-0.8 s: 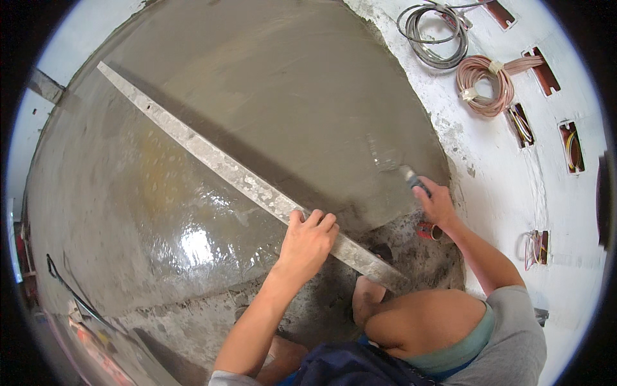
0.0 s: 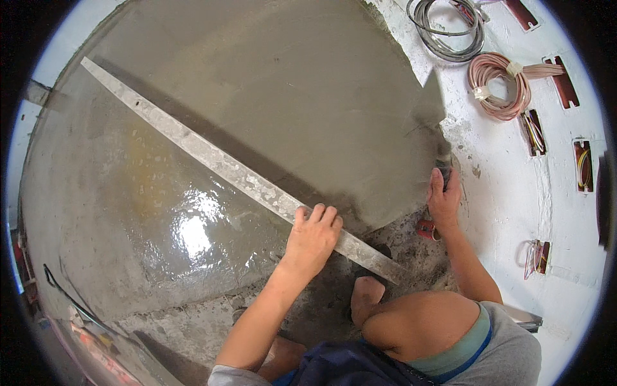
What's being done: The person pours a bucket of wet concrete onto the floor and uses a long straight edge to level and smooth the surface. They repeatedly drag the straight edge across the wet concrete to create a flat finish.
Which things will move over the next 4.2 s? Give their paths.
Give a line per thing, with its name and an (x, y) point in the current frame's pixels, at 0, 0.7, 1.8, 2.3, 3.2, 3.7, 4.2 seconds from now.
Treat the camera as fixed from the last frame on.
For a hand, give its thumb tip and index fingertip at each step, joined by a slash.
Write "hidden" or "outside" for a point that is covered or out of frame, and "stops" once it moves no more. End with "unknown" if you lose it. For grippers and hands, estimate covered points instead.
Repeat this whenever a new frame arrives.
long metal straight edge: (231, 171) (209, 169) stops
pointed trowel with dark handle: (436, 130) (486, 243) (417, 304) (415, 291) (459, 283) hidden hidden
left hand: (325, 237)/(335, 218) (175, 338)/(170, 325) outside outside outside unknown
right hand: (435, 169)/(435, 172) (481, 276)/(477, 285) (404, 325)/(400, 333) (397, 305)/(401, 310) (439, 381)/(425, 374) unknown

